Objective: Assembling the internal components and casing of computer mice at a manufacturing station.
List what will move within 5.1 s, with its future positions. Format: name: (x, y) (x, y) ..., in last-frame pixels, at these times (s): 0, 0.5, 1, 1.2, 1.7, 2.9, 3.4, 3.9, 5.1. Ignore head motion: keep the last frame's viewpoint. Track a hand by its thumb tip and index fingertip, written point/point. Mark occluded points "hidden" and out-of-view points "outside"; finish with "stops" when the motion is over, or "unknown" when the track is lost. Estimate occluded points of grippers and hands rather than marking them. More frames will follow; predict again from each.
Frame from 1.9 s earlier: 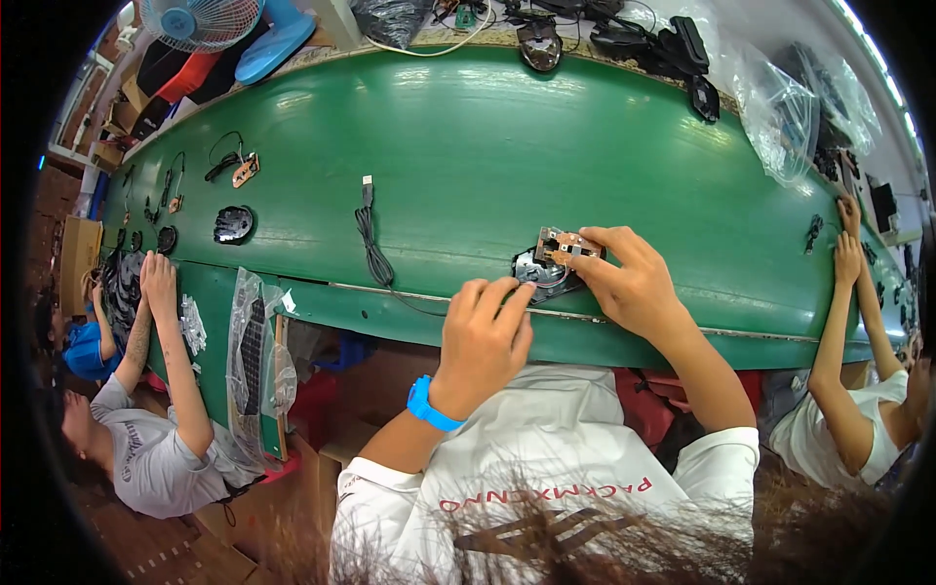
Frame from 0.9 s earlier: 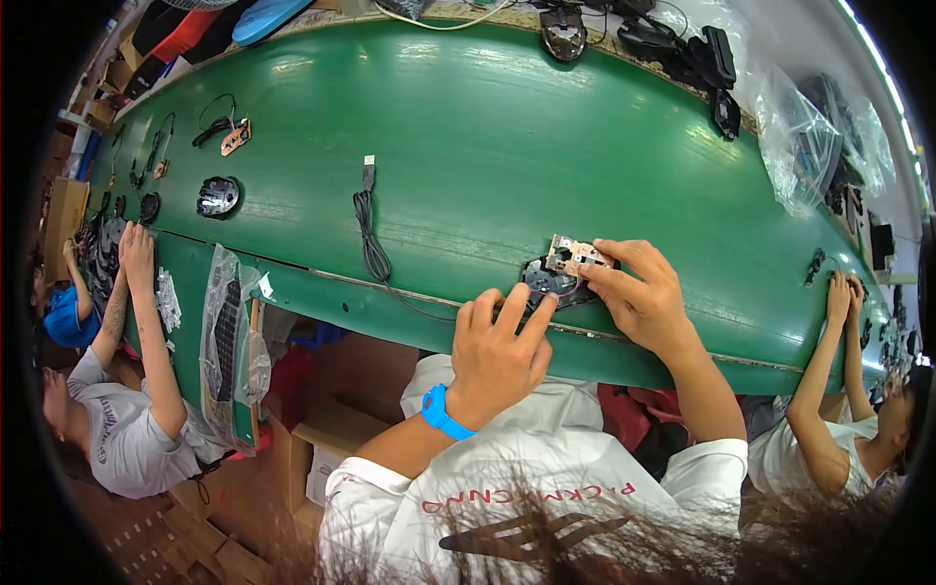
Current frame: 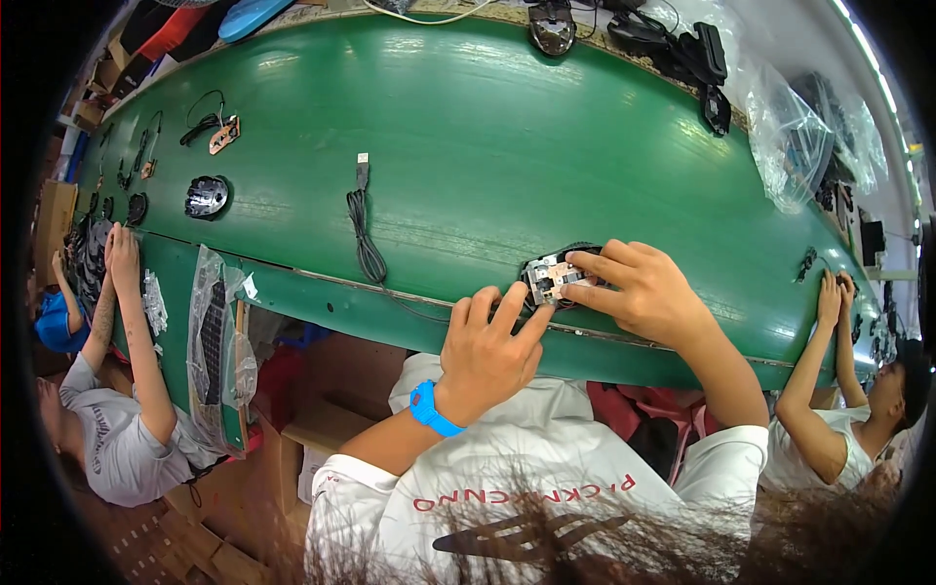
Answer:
black mouse bottom shell: (562, 275) (563, 278) (569, 277) (570, 278) (572, 281) (572, 256) (576, 257) (582, 258) (563, 211)
orange circuit board with USB cable: (559, 279) (554, 283) (558, 283) (557, 283) (558, 290) (561, 259) (566, 261) (572, 260) (544, 210)
left hand: (528, 337)/(545, 303) (513, 343)/(543, 314) (519, 335)/(552, 305) (525, 330)/(559, 304) (526, 332)/(562, 309) (537, 288)/(566, 275) (543, 289)/(576, 274) (550, 282)/(581, 269) (385, 278)/(393, 227)
right hand: (594, 293)/(567, 287) (597, 308)/(567, 289) (601, 318)/(570, 293) (602, 317)/(574, 295) (614, 317)/(603, 295) (613, 303)/(604, 276) (602, 310)/(596, 285) (610, 295)/(605, 282) (621, 260)/(625, 255)

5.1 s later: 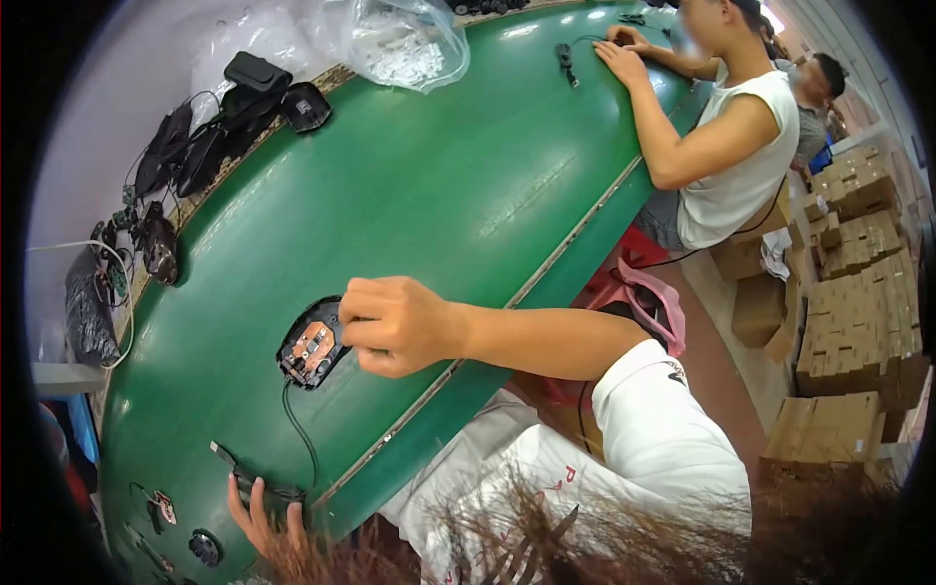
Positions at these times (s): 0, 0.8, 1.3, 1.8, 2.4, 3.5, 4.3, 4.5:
black mouse bottom shell: (314, 342) (279, 387) stops
orange circuit board with USB cable: (310, 351) (273, 391) stops
right hand: (366, 341)/(358, 341) (439, 61)/(430, 44) (441, 73)/(441, 66) (442, 75)/(440, 68) (437, 84)/(429, 72) (457, 81)/(457, 72) (477, 82)/(470, 65) (476, 80)/(468, 65)

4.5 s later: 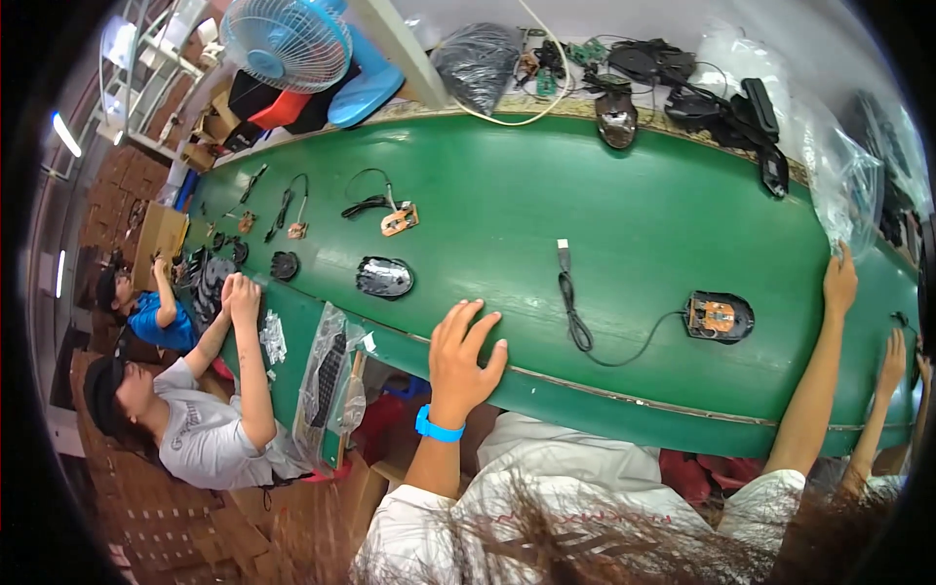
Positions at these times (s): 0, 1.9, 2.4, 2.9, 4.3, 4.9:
left hand: (498, 343)/(494, 316) (513, 345)/(509, 322) (514, 344)/(510, 320) (516, 348)/(511, 325) (481, 361)/(481, 337) (470, 346)/(462, 321)

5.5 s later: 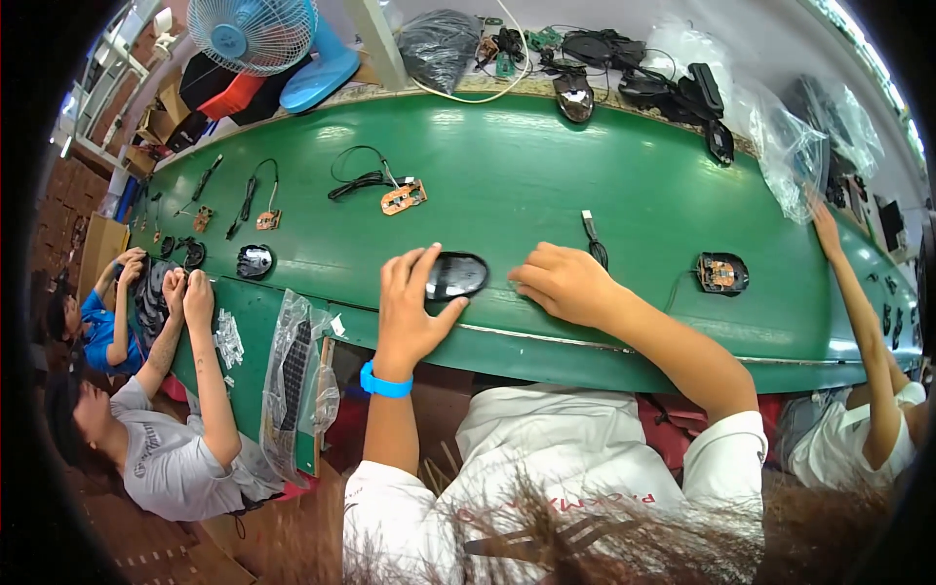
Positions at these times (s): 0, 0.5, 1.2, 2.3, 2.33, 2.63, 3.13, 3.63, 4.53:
black mouse bottom shell: (453, 276) (479, 285) (469, 287) (504, 295) stops
orange circuit board with USB cable: (404, 196) (404, 196) (404, 196) (412, 205) (413, 207) (427, 219) (459, 224) (500, 249) (510, 281)
small clear plastic lens: hidden (529, 275) (475, 286) (492, 290) (492, 290) (492, 290) hidden hidden hidden
left hand: (455, 304)/(435, 249) (470, 313)/(453, 264) (477, 320)/(465, 277) (386, 198)/(393, 181) (386, 198)/(393, 182) (398, 211)/(396, 204) (440, 235)/(436, 230) (441, 298)/(441, 285) (459, 307)/(456, 306)
right hand: (527, 294)/(519, 277) (534, 282)/(535, 268) (497, 289)/(498, 279) (588, 290)/(589, 289) (588, 290)/(590, 289) (589, 285)/(591, 282) (449, 241)/(469, 220) (510, 271)/(508, 248) (527, 306)/(523, 292)

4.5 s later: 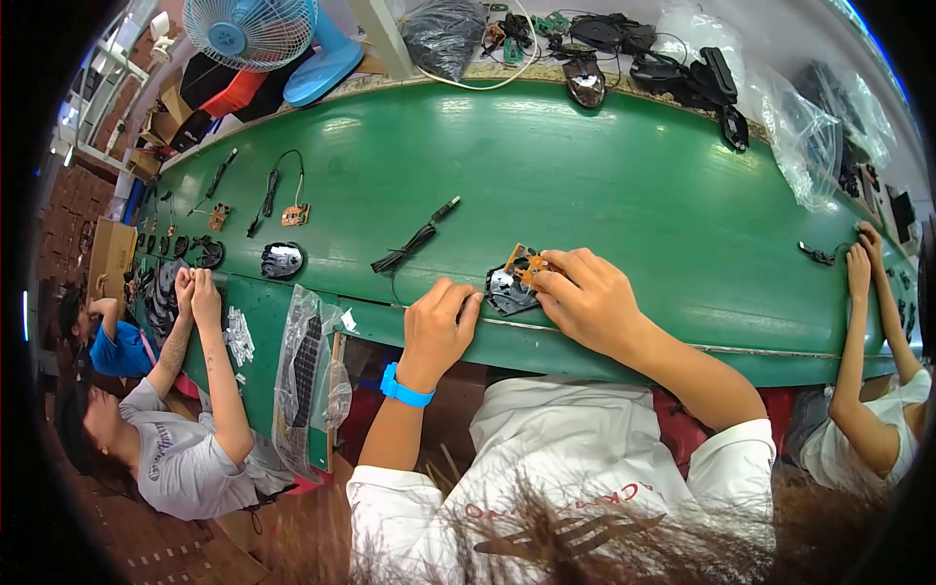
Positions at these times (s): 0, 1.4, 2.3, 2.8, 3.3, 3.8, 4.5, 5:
black mouse bottom shell: (518, 288) (518, 288) (551, 290) (555, 289) (557, 295) (562, 297) (576, 294) (579, 294)
orange circuit board with USB cable: (529, 268) (549, 269) (558, 280) (550, 292) (553, 297) (557, 300) (572, 302) (575, 301)
left hand: (476, 295)/(473, 294) (498, 296)/(487, 300) (535, 337)/(540, 309) (532, 339)/(544, 313) (513, 350)/(528, 325) (515, 351)/(531, 328) (542, 341)/(569, 314) (541, 340)/(569, 317)
right hand: (546, 294)/(543, 280) (566, 298)/(561, 280) (578, 304)/(562, 286) (585, 318)/(555, 301) (583, 321)/(559, 302) (588, 326)/(566, 306) (618, 327)/(594, 304) (620, 335)/(597, 309)

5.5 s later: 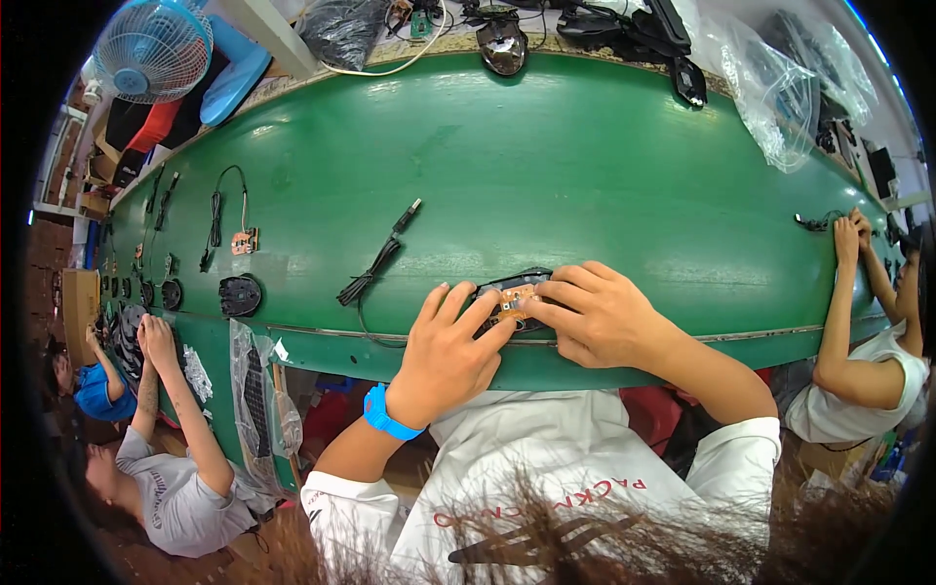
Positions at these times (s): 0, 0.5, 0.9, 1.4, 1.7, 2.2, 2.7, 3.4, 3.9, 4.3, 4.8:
black mouse bottom shell: (513, 298) (522, 295) (529, 296) (569, 208) (599, 211) stops
orange circuit board with USB cable: (513, 303) (520, 300) (526, 300) (561, 209) (593, 211) stops
left hand: (482, 345)/(511, 319) (496, 337)/(515, 318) (508, 333)/(526, 314) (539, 240)/(553, 220) (583, 357)/(610, 344) (603, 393)/(645, 365) (589, 395)/(631, 356) unknown
right hand: (564, 331)/(534, 304) (558, 343)/(533, 317) (558, 347)/(545, 327) (647, 199)/(644, 182) (639, 199)/(640, 177) (647, 196)/(659, 154) (617, 200)/(639, 154) (618, 188)/(637, 144) (619, 179)/(635, 135) unknown

